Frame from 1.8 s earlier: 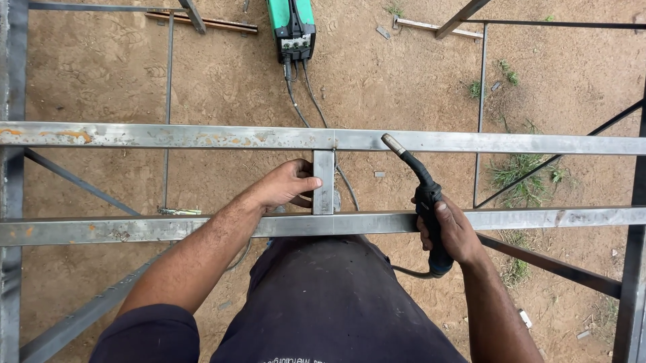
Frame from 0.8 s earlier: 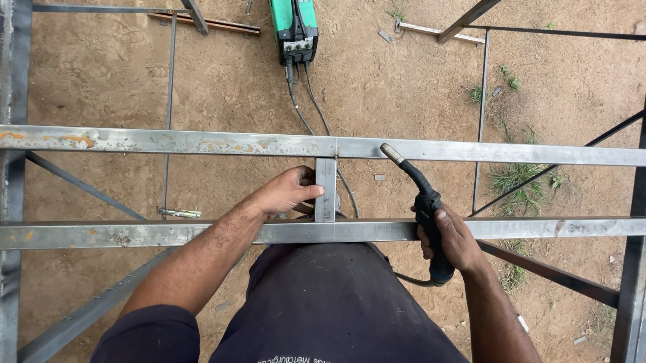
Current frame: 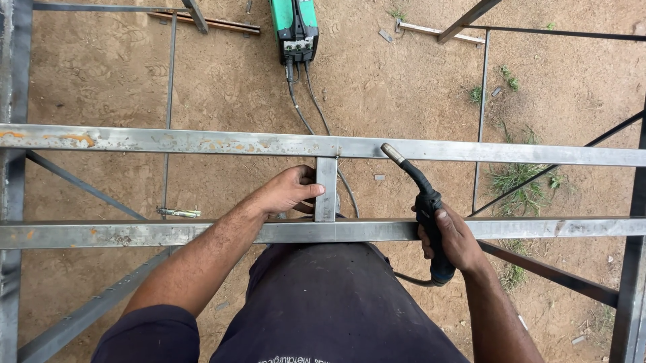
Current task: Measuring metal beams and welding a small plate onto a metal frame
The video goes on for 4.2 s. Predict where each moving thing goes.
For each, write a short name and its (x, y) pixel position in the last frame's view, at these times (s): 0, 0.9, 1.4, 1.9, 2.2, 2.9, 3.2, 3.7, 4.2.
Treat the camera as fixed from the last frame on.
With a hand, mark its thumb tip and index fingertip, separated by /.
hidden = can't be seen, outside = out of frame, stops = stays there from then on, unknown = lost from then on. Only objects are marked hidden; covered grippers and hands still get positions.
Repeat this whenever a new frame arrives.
black welding torch: (429, 209) (420, 212) (406, 210) (408, 198) stops
right hand: (439, 211)/(417, 201) (430, 216)/(412, 218) (415, 216)/(408, 226) (415, 203)/(416, 220) (415, 207)/(416, 224) stops

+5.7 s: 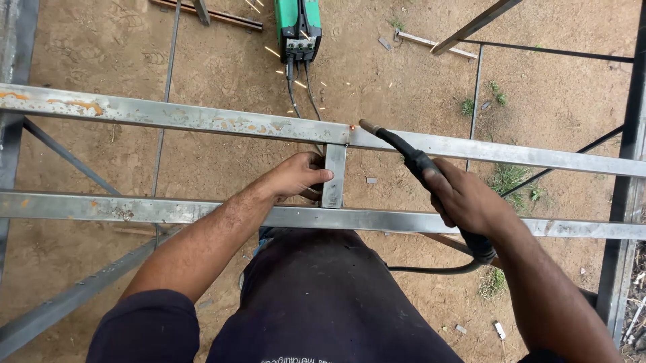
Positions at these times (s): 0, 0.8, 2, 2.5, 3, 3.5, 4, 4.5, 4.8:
black welding torch: (422, 167) (402, 196) (414, 198) (420, 208) (417, 238) (412, 255) (412, 257) (410, 258) (416, 251)
left hand: (334, 171)/(328, 165) (333, 169)/(327, 162) (332, 169)/(326, 161) (332, 170)/(327, 163) (329, 177)/(327, 167) (330, 179)/(328, 168) (337, 186)/(332, 175) (336, 187)/(330, 178) (336, 185)/(325, 170)
right hand: (425, 174)/(426, 186) (408, 200)/(406, 215) (421, 204)/(411, 215) (424, 214)/(414, 225) (421, 243)/(423, 258) (417, 263)/(418, 272) (417, 265)/(420, 275) (416, 266)/(416, 271) (422, 258)/(422, 268)

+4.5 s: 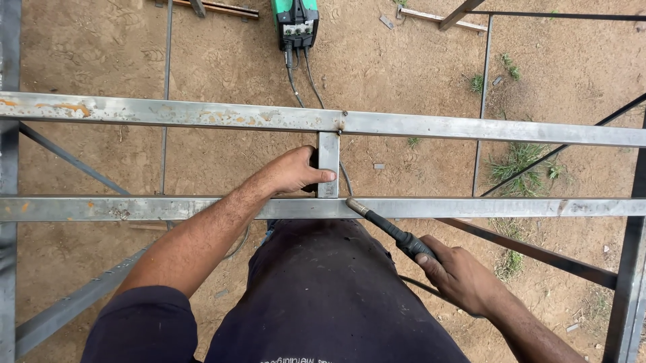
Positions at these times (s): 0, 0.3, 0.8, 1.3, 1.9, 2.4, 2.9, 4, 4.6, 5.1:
black welding torch: (412, 246) (419, 238) (430, 201) (469, 69) (399, 138) stops
left hand: (333, 176)/(328, 168) (333, 175)/(322, 160) (344, 197)/(346, 182) (415, 246)/(411, 210) (336, 312)/(350, 292) outside outside outside outside outside
right hand: (417, 254)/(419, 259) (423, 246)/(424, 256) (442, 202)/(413, 193) (475, 32)/(461, 28) (428, 212)/(441, 191) (398, 327)/(399, 311) (392, 253)/(435, 239) outside outside outside

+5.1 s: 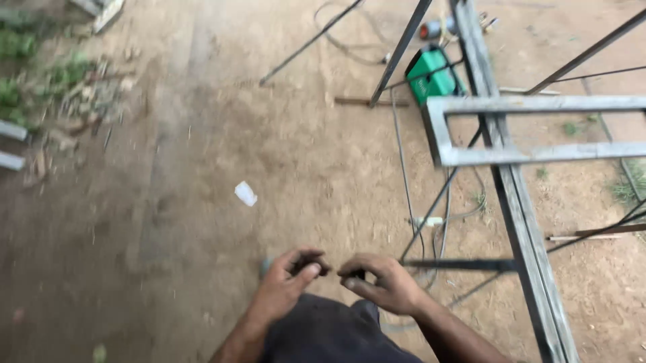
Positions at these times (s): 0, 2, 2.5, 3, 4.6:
left hand: (319, 269)/(326, 257) outside unknown

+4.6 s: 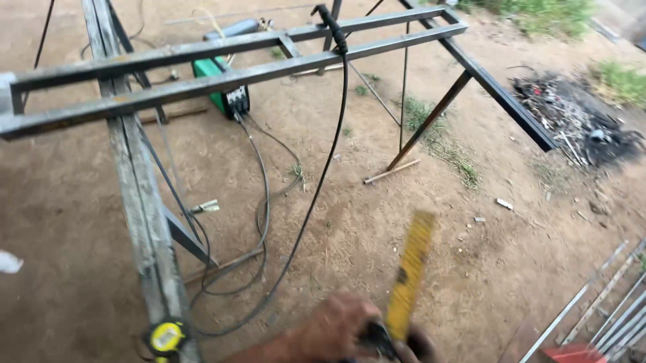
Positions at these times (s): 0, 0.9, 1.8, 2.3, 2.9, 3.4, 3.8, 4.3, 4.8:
yellow try square: (402, 297) (314, 82) (269, 44) (267, 64) stops
left hand: (379, 351)/(378, 318) (346, 79)/(339, 81) (281, 42)/(275, 46) (278, 58)/(276, 63) (280, 52)/(279, 59) (280, 53)/(278, 58) (280, 54)/(278, 59) (286, 55)/(277, 59) (287, 57)/(277, 60)
right hand: (396, 329)/(391, 313) (348, 92)/(346, 85) (319, 27)/(315, 11) (338, 21)/(339, 15) (317, 29)/(316, 26) (311, 42)/(310, 39) (307, 50)/(305, 48) (298, 46)/(297, 55) (297, 51)/(297, 57)

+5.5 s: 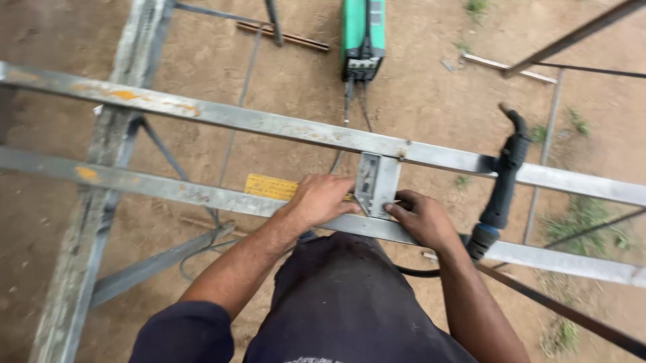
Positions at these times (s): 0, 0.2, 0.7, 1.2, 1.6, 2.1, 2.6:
black welding torch: (506, 178) (506, 178) (511, 183) (577, 243) (449, 268) (452, 268) (458, 269)
right hand: (387, 206)/(391, 197) (389, 206)/(390, 196) (490, 192)/(517, 180) (583, 259)/(544, 253) (457, 277)/(444, 272) (460, 275)/(451, 266) (463, 279)/(449, 275)

